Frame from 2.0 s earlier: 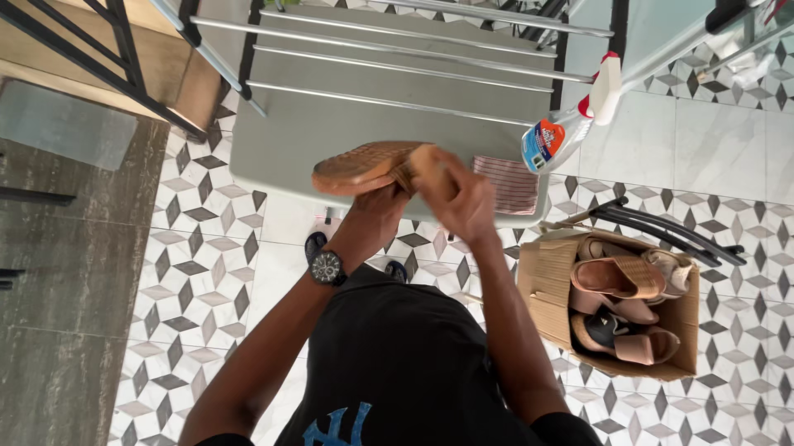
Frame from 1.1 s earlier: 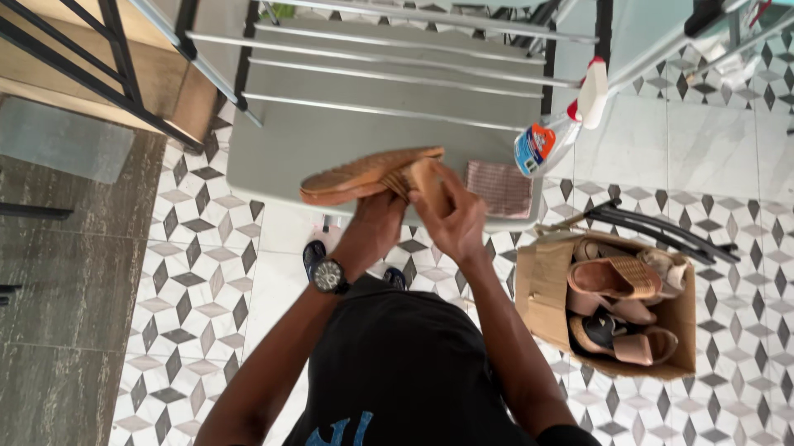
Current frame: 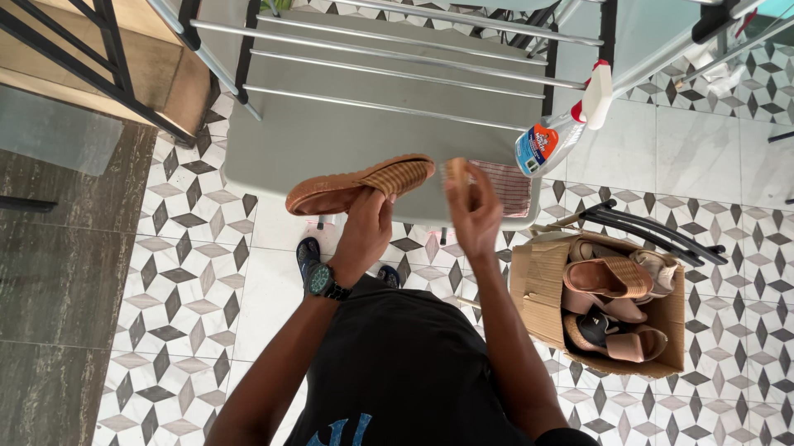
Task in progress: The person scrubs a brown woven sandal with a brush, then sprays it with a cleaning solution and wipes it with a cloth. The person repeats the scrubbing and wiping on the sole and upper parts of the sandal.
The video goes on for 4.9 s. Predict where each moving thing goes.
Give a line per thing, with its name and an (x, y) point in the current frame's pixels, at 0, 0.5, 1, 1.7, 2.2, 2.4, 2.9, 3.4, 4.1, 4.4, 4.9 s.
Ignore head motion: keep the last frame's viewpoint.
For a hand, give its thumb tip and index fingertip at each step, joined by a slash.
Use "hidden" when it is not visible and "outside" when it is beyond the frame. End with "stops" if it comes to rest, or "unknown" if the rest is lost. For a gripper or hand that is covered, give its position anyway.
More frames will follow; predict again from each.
brown woven sandal: (362, 183) (369, 182) (371, 182) (368, 188) (400, 180) (398, 185) (393, 164) (399, 174) (393, 177) (402, 180) (419, 166)
wooden scrub brush: (457, 186) (428, 196) (439, 187) (446, 179) (413, 198) (434, 184) (424, 194) (452, 181) (470, 177) (472, 158) (498, 134)
left hand: (392, 199)/(390, 199) (402, 224)/(407, 199) (402, 218)/(403, 205) (401, 198)/(393, 209) (371, 174)/(414, 169) (376, 179)/(401, 163) (339, 165)/(390, 151) (324, 161)/(393, 150) (336, 163)/(387, 158) (351, 164)/(394, 160) (406, 217)/(371, 165)
right hand: (452, 182)/(461, 165) (420, 204)/(437, 172) (429, 187)/(444, 160) (434, 176)/(457, 151) (404, 206)/(428, 174) (412, 189)/(445, 174) (414, 203)/(428, 176) (445, 185)/(460, 164) (454, 175)/(460, 156) (441, 160)/(456, 144) (467, 136)/(482, 120)

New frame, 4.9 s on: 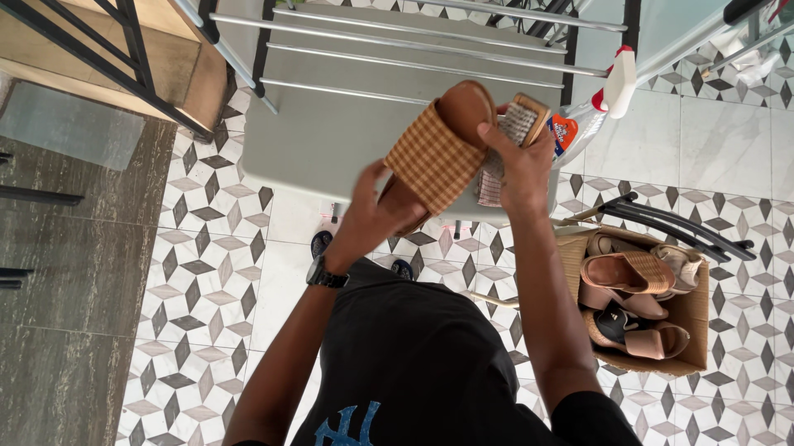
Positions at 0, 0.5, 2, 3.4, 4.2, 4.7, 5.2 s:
brown woven sandal: (434, 159) (440, 138) (407, 139) (433, 134) (451, 137) (446, 142) (431, 154)
wooden scrub brush: (516, 126) (504, 126) (419, 218) (456, 195) (465, 188) (469, 188) (458, 197)
left hand: (421, 211)/(385, 158) (441, 193)/(417, 165) (402, 149)/(404, 163) (396, 170)/(396, 150) (431, 211)/(424, 182) (427, 218)/(418, 194) (396, 182)/(357, 146)
right hand: (484, 128)/(499, 112) (531, 109)/(517, 101) (420, 224)/(425, 190) (443, 184)/(435, 167) (457, 165)/(448, 158) (460, 165)/(451, 154) (445, 182)/(438, 167)

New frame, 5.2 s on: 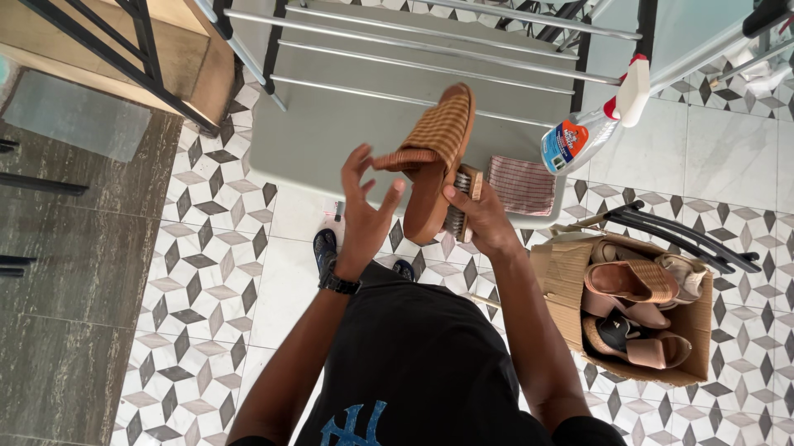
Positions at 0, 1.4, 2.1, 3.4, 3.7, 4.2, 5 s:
brown woven sandal: (437, 159) (425, 149) (425, 155) (427, 169) (427, 169) (426, 172) (426, 181)
wooden scrub brush: (463, 202) (454, 170) (440, 188) (481, 152) (488, 153) (480, 172) (501, 157)
left hand: (401, 186)/(363, 149) (402, 147)/(430, 126) (415, 169)/(423, 143) (409, 186)/(422, 166) (407, 191)/(420, 173) (410, 200)/(425, 184) (403, 224)/(422, 225)
right hand: (450, 187)/(443, 172) (443, 176)/(459, 166) (427, 195)/(440, 167) (460, 160)/(468, 152) (471, 167)/(471, 146) (467, 178)/(472, 180) (486, 154)/(482, 149)

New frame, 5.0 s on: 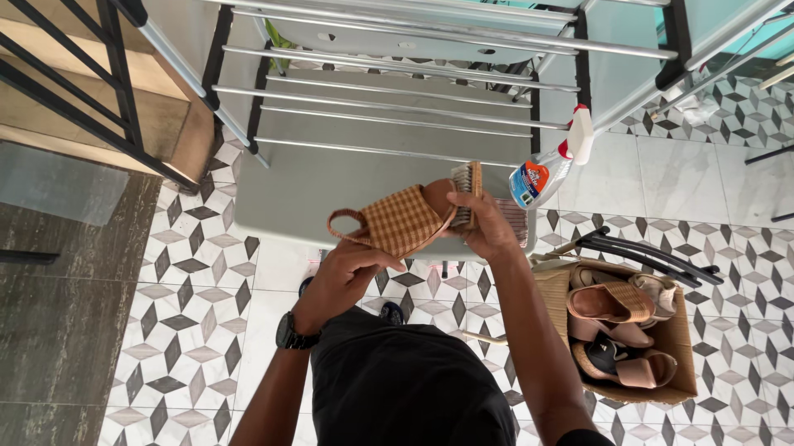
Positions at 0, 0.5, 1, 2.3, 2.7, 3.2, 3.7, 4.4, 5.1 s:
brown woven sandal: (399, 223) (385, 167) (365, 166) (362, 163) (361, 161) (359, 159) (352, 162) (390, 168) (403, 165)
wooden scrub brush: (466, 196) (470, 195) (439, 199) (430, 214) (429, 219) (416, 233) (415, 231) (469, 218) (474, 217)
left hand: (382, 266)/(399, 265) (398, 225)/(395, 209) (398, 196)/(384, 185) (392, 209)/(374, 183) (390, 210)/(371, 182) (390, 206)/(373, 181) (387, 207)/(364, 181) (399, 222)/(393, 192) (426, 234)/(430, 226)
right hand: (453, 194)/(450, 190) (450, 190)/(451, 182) (431, 206)/(445, 190) (420, 222)/(433, 219) (420, 230)/(433, 217) (405, 244)/(423, 231) (402, 241)/(418, 220) (455, 221)/(452, 218) (448, 218)/(452, 202)

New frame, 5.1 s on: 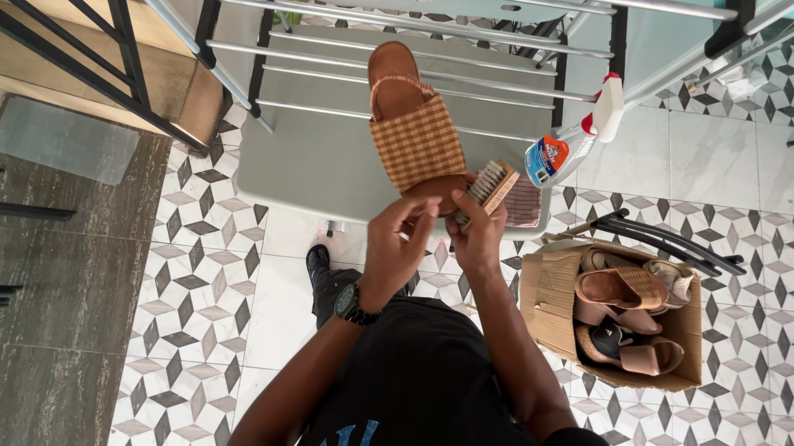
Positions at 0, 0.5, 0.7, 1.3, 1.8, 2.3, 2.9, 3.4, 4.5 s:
brown woven sandal: (414, 134) (440, 116) (433, 109) (419, 92) (418, 100) (428, 109) (422, 133) (424, 148) (396, 195)
wooden scrub brush: (486, 195) (491, 201) (476, 191) (450, 143) (449, 138) (440, 169) (460, 141) (516, 118) (544, 159)
left hand: (433, 211)/(438, 202) (459, 205)/(453, 173) (458, 177)/(457, 184) (398, 158)/(413, 138) (402, 189)/(403, 140) (417, 175)/(408, 155) (405, 181)/(401, 162) (400, 197)/(396, 177) (352, 235)/(347, 207)
right hand: (458, 194)/(464, 177) (457, 193)/(468, 178) (449, 190)/(458, 174) (452, 150)/(452, 142) (444, 143)/(447, 137) (433, 182)/(444, 157) (451, 142)/(462, 140) (505, 111)/(514, 113) (581, 159)/(528, 149)

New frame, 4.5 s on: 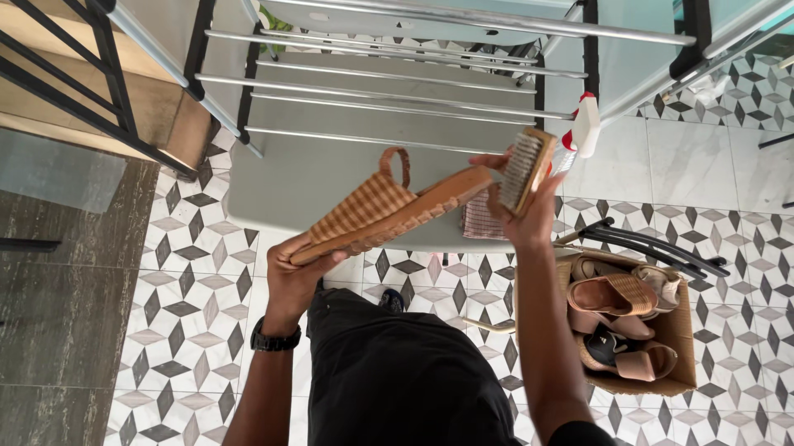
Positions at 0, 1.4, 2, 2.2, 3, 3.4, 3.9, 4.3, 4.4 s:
brown woven sandal: (382, 213) (366, 208) (379, 222) (364, 213) (376, 201) (383, 204) (382, 212) stops
wooden scrub brush: (524, 171) (462, 176) (432, 209) (455, 202) (388, 192) (401, 178) (398, 191) (404, 183) (388, 208)
left hand: (341, 254)/(336, 227) (410, 220)/(407, 197) (365, 183)/(362, 167) (335, 170)/(337, 162) (351, 173)/(372, 149) (359, 172)/(383, 149) (353, 184)/(380, 156) stops
right hand: (558, 169)/(508, 161) (460, 178)/(461, 176) (430, 221)/(435, 211) (458, 204)/(455, 210) (380, 198)/(399, 175) (409, 165)/(414, 154) (395, 193)/(397, 166) (404, 169)/(404, 162) (390, 202)/(399, 176)

